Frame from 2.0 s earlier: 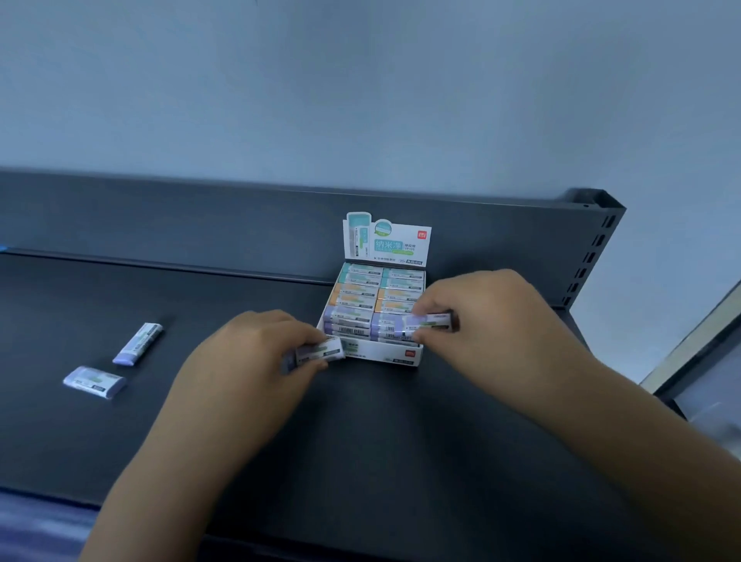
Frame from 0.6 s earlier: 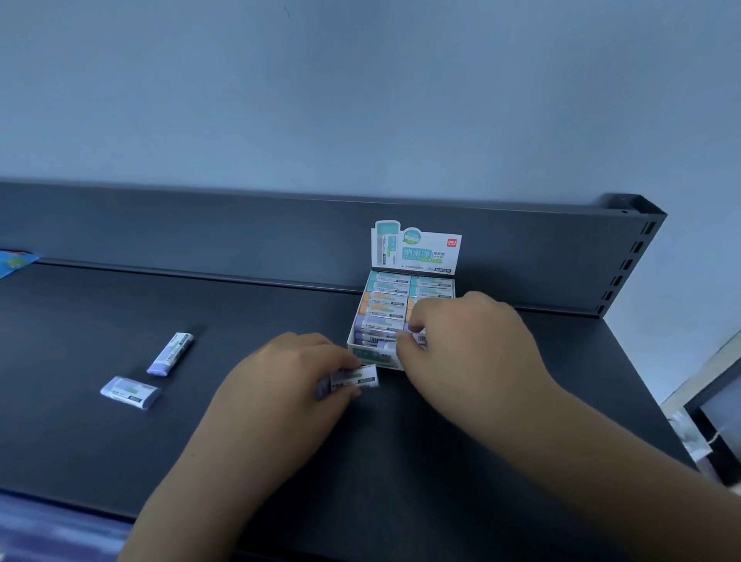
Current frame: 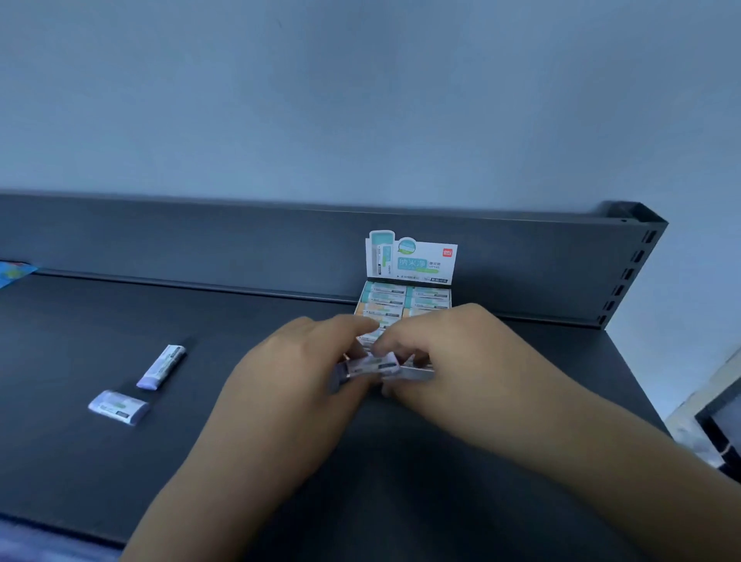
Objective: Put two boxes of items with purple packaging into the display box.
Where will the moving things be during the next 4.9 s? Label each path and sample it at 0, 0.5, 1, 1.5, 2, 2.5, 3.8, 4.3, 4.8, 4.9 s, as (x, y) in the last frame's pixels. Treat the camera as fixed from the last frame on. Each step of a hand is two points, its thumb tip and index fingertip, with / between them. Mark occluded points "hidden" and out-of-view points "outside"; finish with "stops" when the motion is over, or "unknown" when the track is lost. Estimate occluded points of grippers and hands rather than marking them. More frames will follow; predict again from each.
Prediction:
purple-wrapped eraser: (370, 366) (444, 348) (426, 361) (418, 364) (416, 364) (416, 364) hidden hidden hidden hidden
purple-wrapped eraser: (118, 407) (118, 407) (118, 407) (118, 407) (118, 407) (118, 407) (112, 411) (65, 392) (83, 389) (86, 391)
purple-wrapped eraser: (161, 366) (161, 366) (161, 366) (161, 366) (161, 366) (161, 366) (147, 366) (143, 371) (143, 384) (147, 388)
left hand: (381, 372)/(385, 332) (408, 385)/(388, 374) (407, 386)/(387, 370) (432, 397)/(403, 359) (423, 390)/(416, 345) (363, 382)/(357, 359) (82, 416)/(98, 398) (37, 378)/(44, 382) (59, 379)/(66, 378) (60, 384)/(69, 384)
right hand: (378, 372)/(373, 361) (455, 342)/(448, 335) (455, 349)/(443, 334) (430, 399)/(445, 382) (443, 357)/(441, 322) (380, 380)/(390, 322) (177, 382)/(142, 357) (150, 376)/(141, 363) (143, 398)/(139, 380) (148, 406)/(141, 385)

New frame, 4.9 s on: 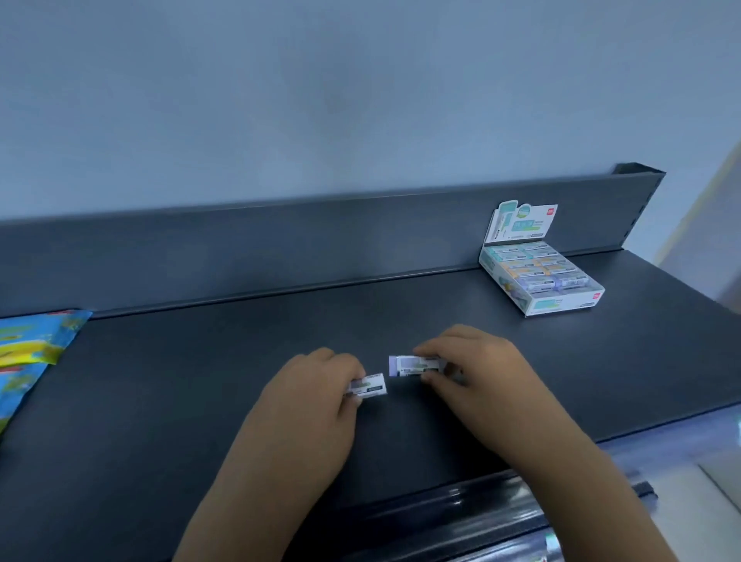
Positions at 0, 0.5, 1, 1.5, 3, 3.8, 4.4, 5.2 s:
purple-wrapped eraser: (365, 386) (488, 350) (570, 334) (550, 287) (550, 290) (546, 292) stops
purple-wrapped eraser: (416, 365) (536, 330) (621, 307) (621, 266) (581, 285) stops
left hand: (357, 382)/(367, 378) (485, 357)/(501, 353) (580, 349)/(590, 329) (552, 296)/(557, 278) (573, 308)/(567, 286) (574, 312)/(571, 284) (574, 308)/(547, 257) (569, 311)/(541, 234)
right hand: (431, 377)/(415, 363) (550, 340)/(539, 322) (638, 315)/(620, 296) (633, 277)/(628, 262) (601, 285)/(593, 282) (606, 284)/(589, 281) (598, 298)/(578, 256) (571, 309)/(546, 237)

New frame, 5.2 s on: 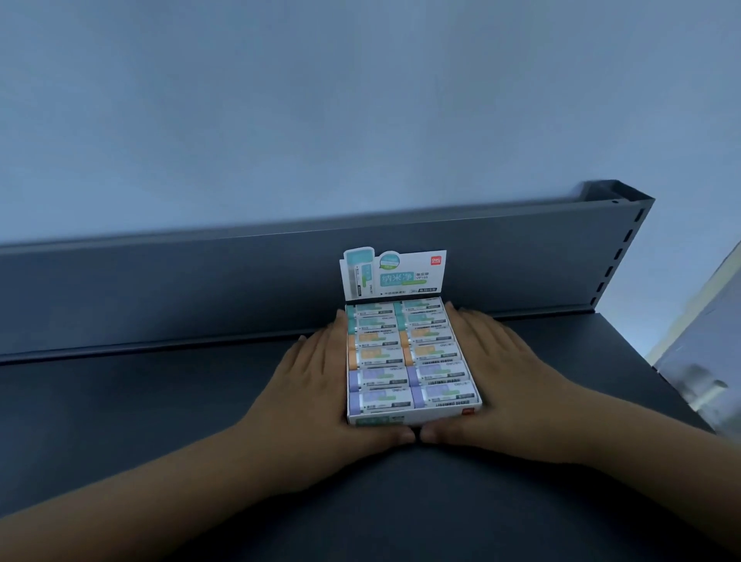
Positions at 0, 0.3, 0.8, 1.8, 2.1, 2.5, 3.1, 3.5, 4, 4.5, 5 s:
left hand: (415, 439)/(381, 307) (420, 427)/(404, 314) (420, 422)/(409, 317) (408, 434)/(396, 339) (392, 428)/(383, 344) (409, 438)/(391, 334) (433, 455)/(403, 380) (422, 451)/(408, 337) (413, 438)/(406, 339) (385, 417)/(391, 373) (378, 392)/(376, 373)
right hand: (422, 434)/(436, 298) (424, 430)/(437, 296) (417, 427)/(425, 296) (421, 437)/(412, 337) (459, 439)/(435, 347) (454, 426)/(446, 324) (450, 465)/(430, 388) (434, 402)/(418, 321) (421, 429)/(419, 321) (457, 394)/(438, 395) (445, 379)/(451, 359)

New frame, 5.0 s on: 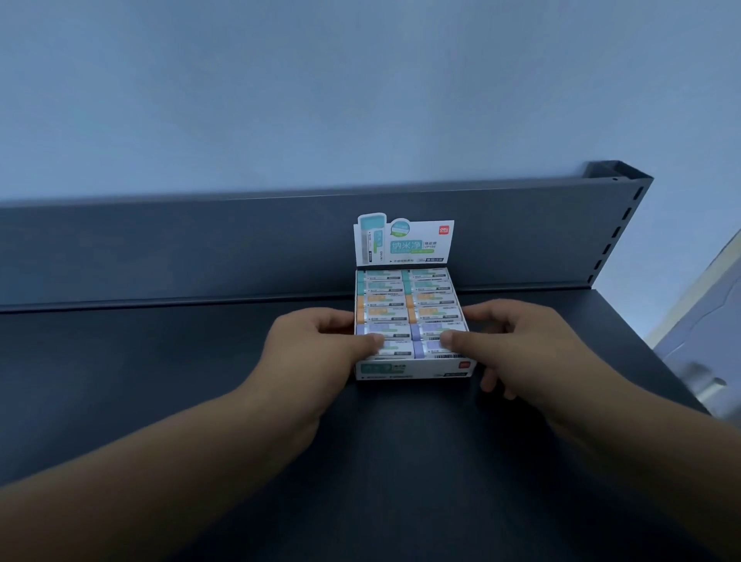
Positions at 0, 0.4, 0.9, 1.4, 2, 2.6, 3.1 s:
left hand: (381, 342)/(380, 327) (368, 310)/(368, 319) (365, 289)/(357, 308) (375, 275)/(358, 291) (387, 332)/(369, 343) (391, 376)/(408, 330) (391, 367)/(402, 322)
right hand: (444, 333)/(450, 317) (455, 301)/(449, 326) (445, 288)/(453, 305) (441, 274)/(454, 299) (453, 331)/(470, 358) (459, 371)/(445, 323) (446, 364)/(435, 332)

